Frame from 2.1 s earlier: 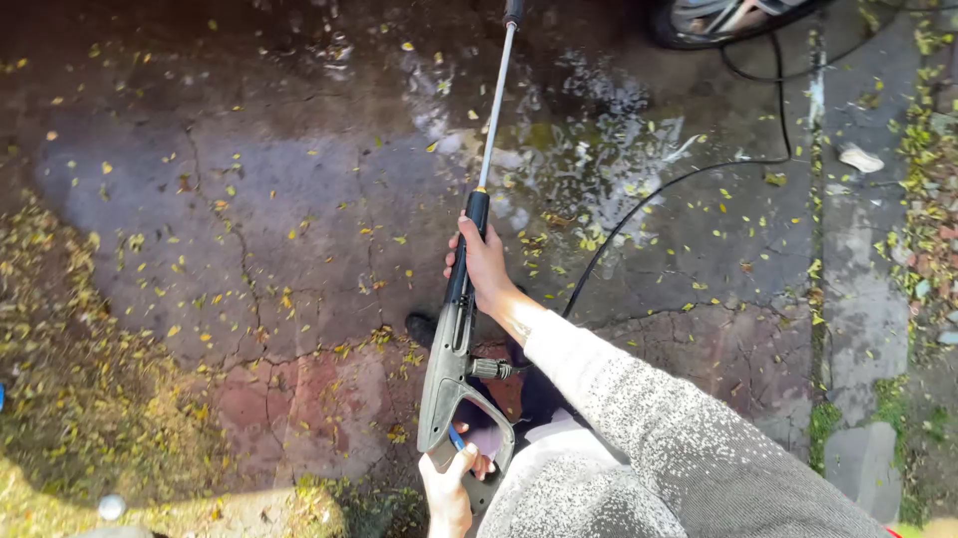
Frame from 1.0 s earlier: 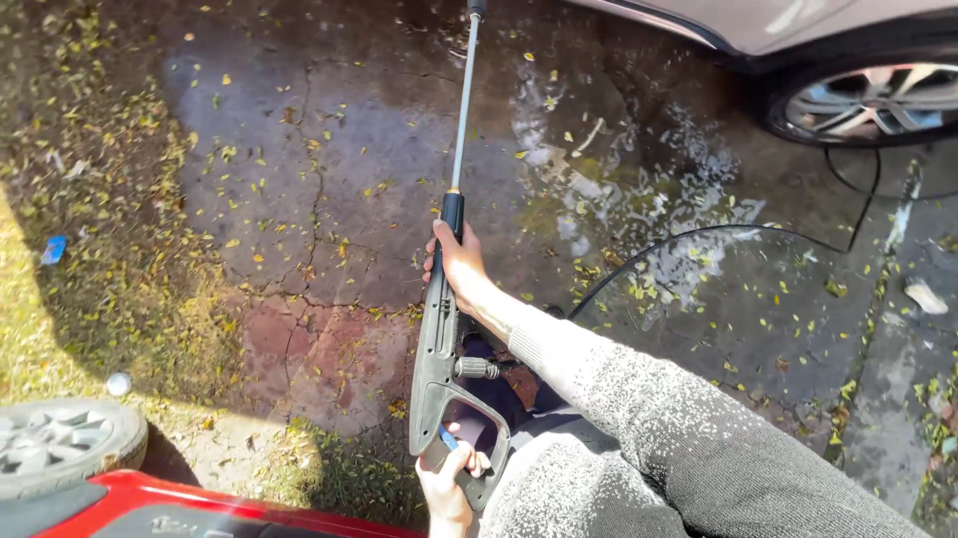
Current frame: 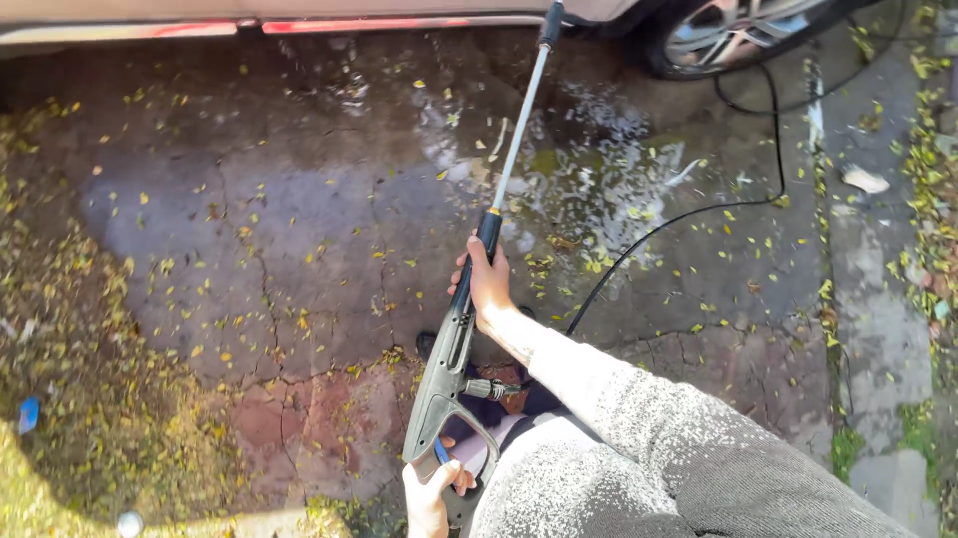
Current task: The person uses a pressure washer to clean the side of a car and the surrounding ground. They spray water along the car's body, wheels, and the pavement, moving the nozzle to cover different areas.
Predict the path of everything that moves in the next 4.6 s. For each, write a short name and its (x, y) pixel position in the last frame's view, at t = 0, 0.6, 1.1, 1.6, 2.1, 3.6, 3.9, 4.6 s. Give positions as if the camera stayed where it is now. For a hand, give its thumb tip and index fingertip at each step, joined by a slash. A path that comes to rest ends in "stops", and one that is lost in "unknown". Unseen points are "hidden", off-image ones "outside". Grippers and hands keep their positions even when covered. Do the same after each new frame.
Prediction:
black pressure washer gun with metal lance: (464, 297) (435, 300) (343, 352) (388, 322) (336, 353) (284, 330) (332, 316) (491, 259)
left hand: (454, 464)/(451, 445) (441, 470)/(435, 452) (429, 499)/(413, 482) (433, 489)/(423, 473) (437, 494)/(419, 479) unknown
right hand: (472, 239)/(471, 237) (434, 240)/(433, 236) (306, 295)/(313, 294) (373, 260)/(374, 258) (288, 294)/(296, 286) (222, 247)/(242, 251) (288, 236)/(301, 244) (517, 162)/(507, 176)

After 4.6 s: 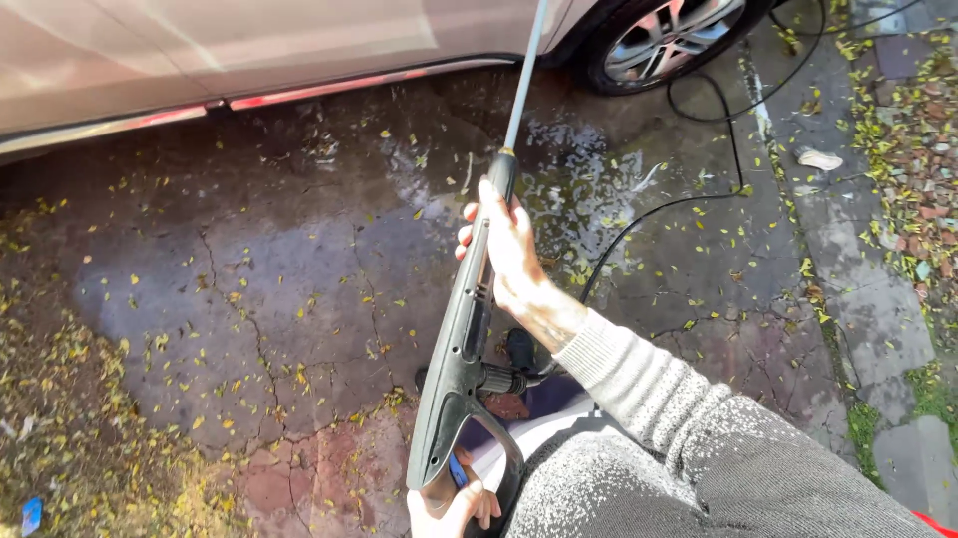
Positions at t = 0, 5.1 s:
black pressure washer gun with metal lance: (476, 276) (368, 344)
right hand: (487, 183)/(481, 197) (333, 238)/(324, 216)

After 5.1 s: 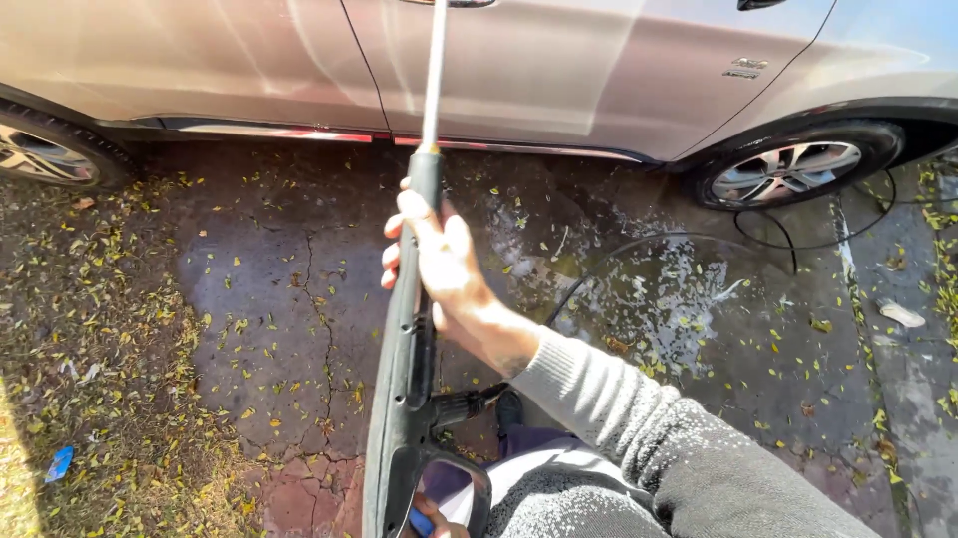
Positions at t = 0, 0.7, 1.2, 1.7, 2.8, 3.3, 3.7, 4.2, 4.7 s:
black pressure washer gun with metal lance: (410, 291) (334, 315) (402, 247) (195, 238) (110, 76) outside outside (143, 43) (80, 67)
right hand: (406, 202)/(399, 193) (299, 207)/(299, 202) (395, 113)/(387, 157) (138, 107)/(166, 151) outside unknown

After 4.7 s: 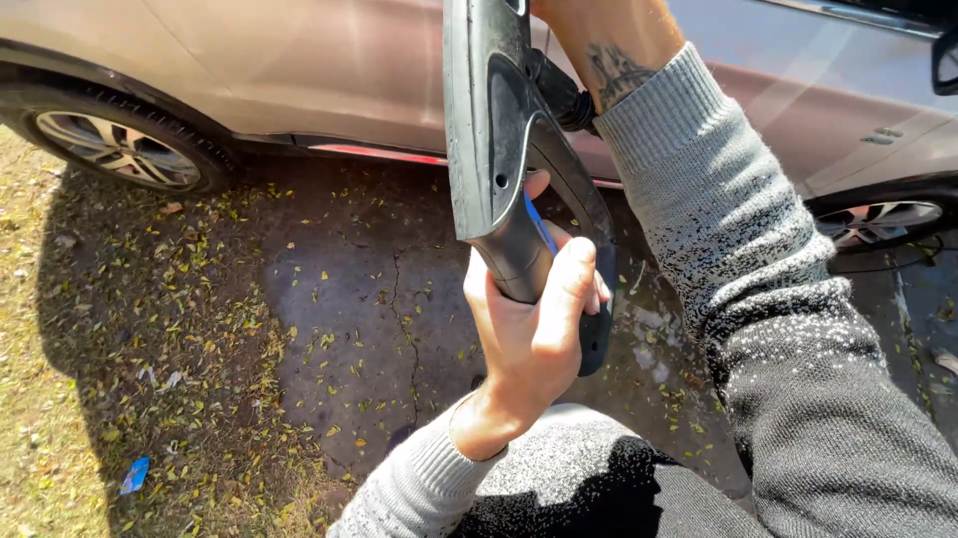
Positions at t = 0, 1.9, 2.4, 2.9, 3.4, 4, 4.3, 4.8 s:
black pressure washer gun with metal lance: (491, 67) (340, 147) (383, 357) (365, 378) (396, 377) (422, 374) (443, 385) (453, 382)
left hand: (583, 250)/(542, 182) (345, 346)/(348, 304) (326, 503)/(332, 485) (398, 484)/(394, 483) (431, 469)/(429, 475) (433, 479)/(430, 475) (430, 489)/(431, 485) (466, 499)/(460, 494)
right hand: outside (378, 32)/(372, 33) (383, 323)/(389, 327) (348, 351)/(360, 351) (377, 344)/(388, 347) (407, 346)/(417, 347) (432, 352)/(442, 354) (432, 349)/(441, 348)

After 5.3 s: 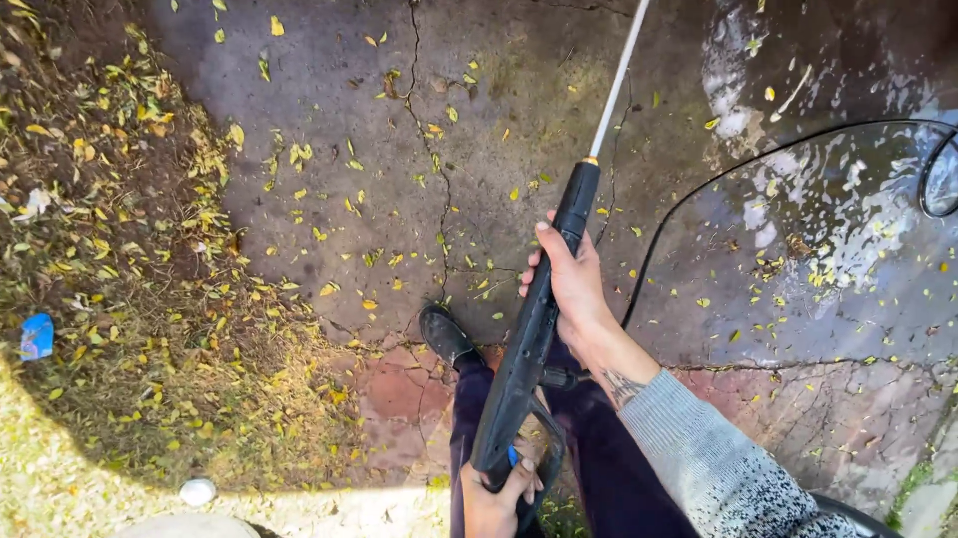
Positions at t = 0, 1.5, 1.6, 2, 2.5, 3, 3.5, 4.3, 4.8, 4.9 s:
black pressure washer gun with metal lance: (543, 291) (532, 249) (523, 249) (456, 280) (450, 291) (392, 299) (378, 286) (361, 278) (351, 243) (339, 226)
left hand: (528, 458)/(523, 443) (550, 405)/(541, 391) (548, 407)/(537, 394) (523, 421)/(511, 407) (498, 440)/(489, 427) (487, 443)/(475, 429) (460, 432)/(452, 417) (446, 410)/(440, 395) (436, 377)/(430, 362) (435, 366)/(428, 351)
right hand: (540, 227)/(548, 218) (522, 189)/(529, 180) (508, 194)/(516, 182) (416, 232)/(429, 214) (415, 251)/(427, 227) (328, 268)/(346, 241) (317, 243)/(337, 217) (296, 215)/(317, 191) (272, 161)/(297, 144) (262, 142)/(289, 126)

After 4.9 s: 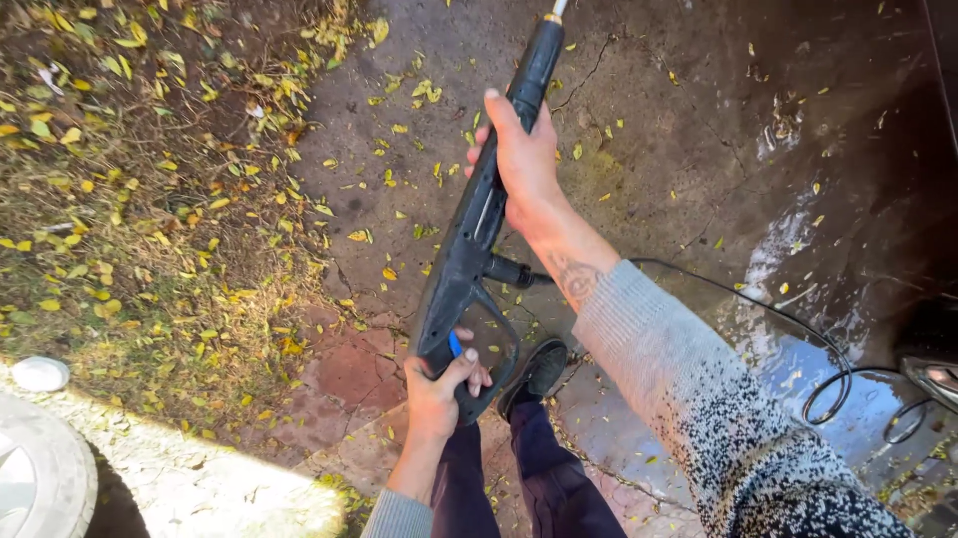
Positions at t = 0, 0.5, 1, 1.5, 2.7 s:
black pressure washer gun with metal lance: (486, 194) (504, 184) (509, 215) (534, 228) (573, 285)
left hand: (472, 355)/(468, 340) (492, 347)/(488, 332) (490, 369)/(485, 354) (495, 367)/(491, 354) (511, 412)/(510, 400)
right hand: (494, 99)/(505, 102) (507, 85)/(518, 91) (518, 128)/(529, 130) (551, 148)/(561, 155) (594, 219)/(603, 219)

